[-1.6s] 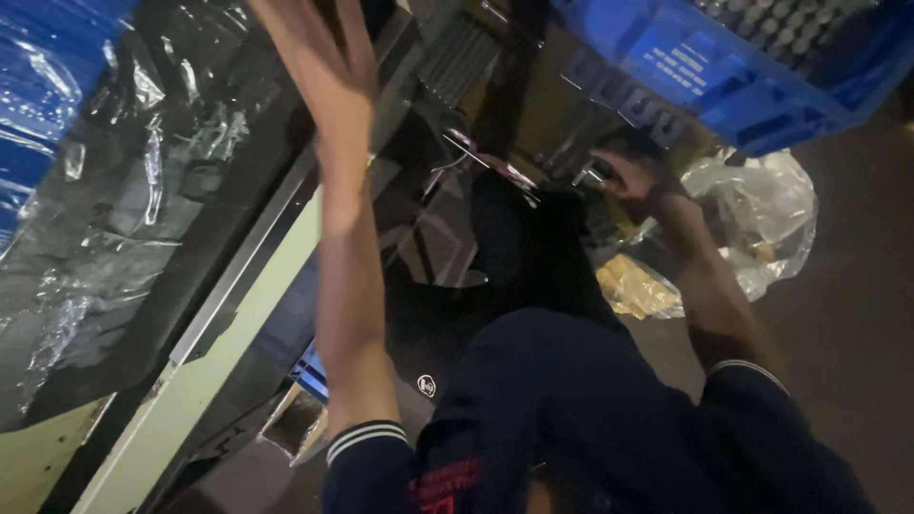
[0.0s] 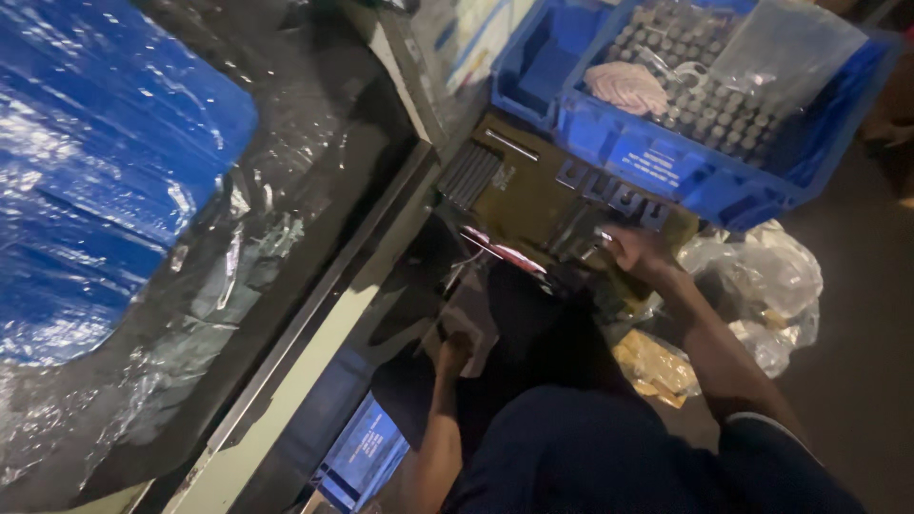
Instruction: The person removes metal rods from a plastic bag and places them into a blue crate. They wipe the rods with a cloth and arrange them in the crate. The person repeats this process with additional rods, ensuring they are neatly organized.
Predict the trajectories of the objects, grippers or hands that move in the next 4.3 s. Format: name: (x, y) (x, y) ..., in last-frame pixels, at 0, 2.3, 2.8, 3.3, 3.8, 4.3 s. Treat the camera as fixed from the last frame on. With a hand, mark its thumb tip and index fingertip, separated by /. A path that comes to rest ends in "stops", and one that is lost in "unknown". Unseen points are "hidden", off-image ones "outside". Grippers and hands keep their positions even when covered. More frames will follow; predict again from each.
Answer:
left hand: (471, 335)/(472, 327) (468, 349)/(471, 352) (477, 360)/(479, 351) (475, 338)/(476, 332) (466, 334)/(469, 330) (466, 334)/(466, 328)

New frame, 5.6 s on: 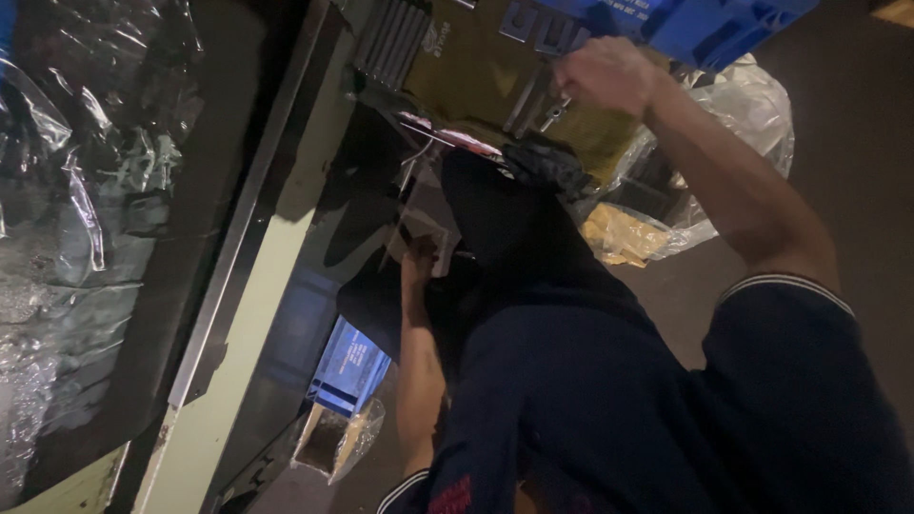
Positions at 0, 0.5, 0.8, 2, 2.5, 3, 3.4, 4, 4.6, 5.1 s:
right hand: (570, 91)/(567, 86) (566, 96)/(557, 88) (563, 85)/(559, 81) (578, 78)/(582, 53) unknown

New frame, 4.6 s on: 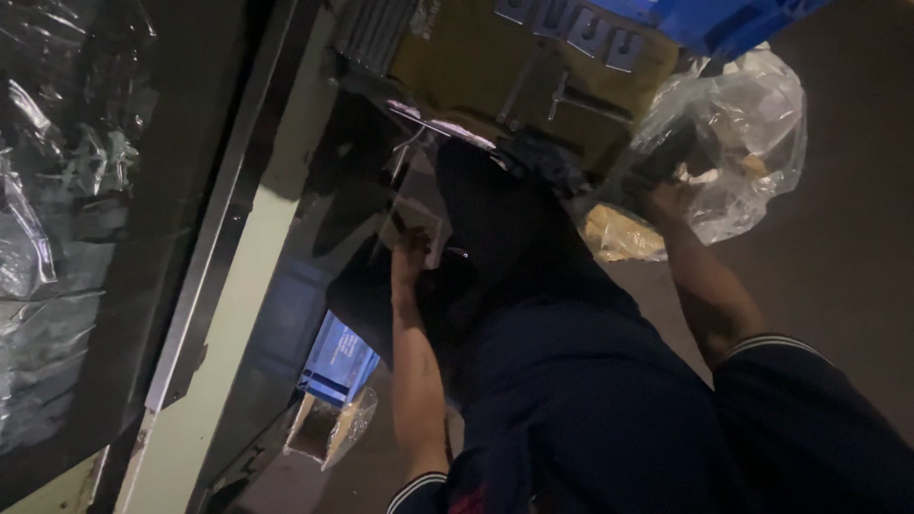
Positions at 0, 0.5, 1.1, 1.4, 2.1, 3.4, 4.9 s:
small clear plastic bag: (638, 183) (638, 183) (635, 190) (638, 196) (670, 159) (436, 94) (463, 66)
bundle of metal rods: (636, 186) (634, 187) (632, 193) (635, 199) (651, 162) (444, 78) (465, 44)
left hand: (422, 234)/(425, 224) (422, 233)/(423, 222) (427, 233)/(426, 222) (430, 232)/(430, 221) (502, 219)/(514, 198) (359, 128)/(307, 99) (395, 116)/(388, 101)
right hand: (625, 191)/(632, 182) (627, 183)/(632, 167) (635, 189)/(628, 174) (643, 191)/(634, 181) (714, 175)/(704, 154) (490, 89)/(469, 84) outside

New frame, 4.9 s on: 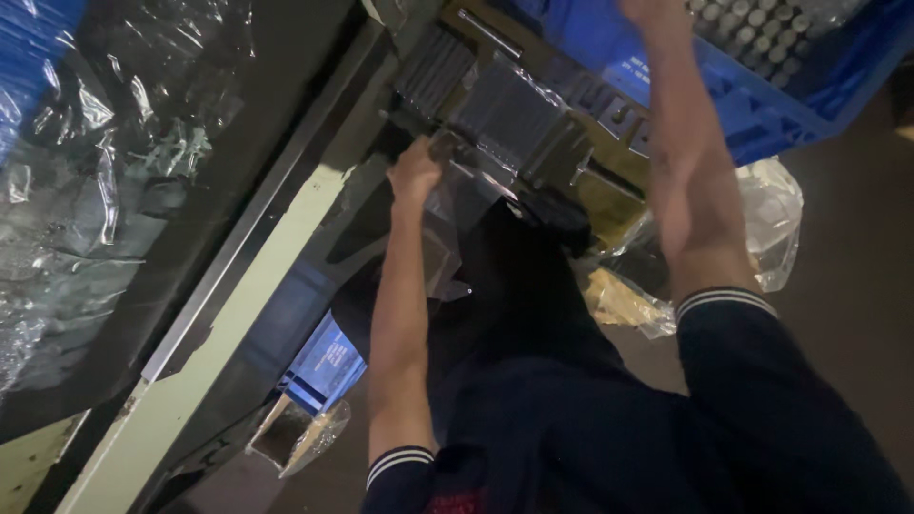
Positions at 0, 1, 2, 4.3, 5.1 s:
small clear plastic bag: (503, 123) (504, 118) (489, 127) (490, 121) (480, 117)
bundle of metal rods: (510, 111) (510, 111) (510, 111) (510, 111) (490, 98)
left hand: (432, 157)/(427, 142) (454, 125)/(435, 114) (451, 120)/(452, 118) (466, 137)/(433, 115) (446, 129)/(432, 122)
right hand: (597, 5)/outside outside (494, 156)/(490, 134) outside (509, 119)/(506, 105)

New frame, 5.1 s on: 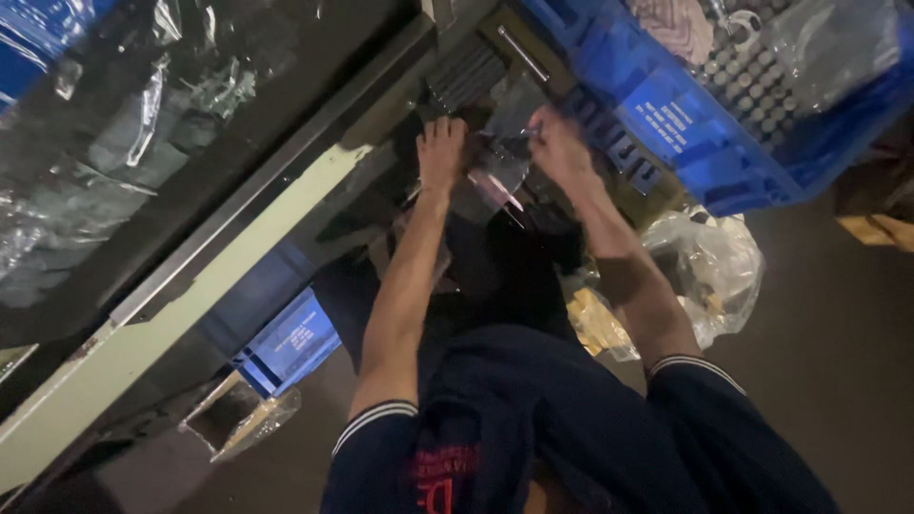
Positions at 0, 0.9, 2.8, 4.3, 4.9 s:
small clear plastic bag: (511, 131) (557, 159) (800, 111) stops
bundle of metal rods: (523, 117) (579, 150) (588, 141) (486, 104) (487, 93)
left hand: (474, 136)/(461, 126) (582, 196)/(592, 150) (587, 178)/(580, 154) (458, 112)/(449, 92) (460, 103)/(433, 85)
right hand: (536, 140)/(537, 126) (605, 154)/(567, 127) unknown

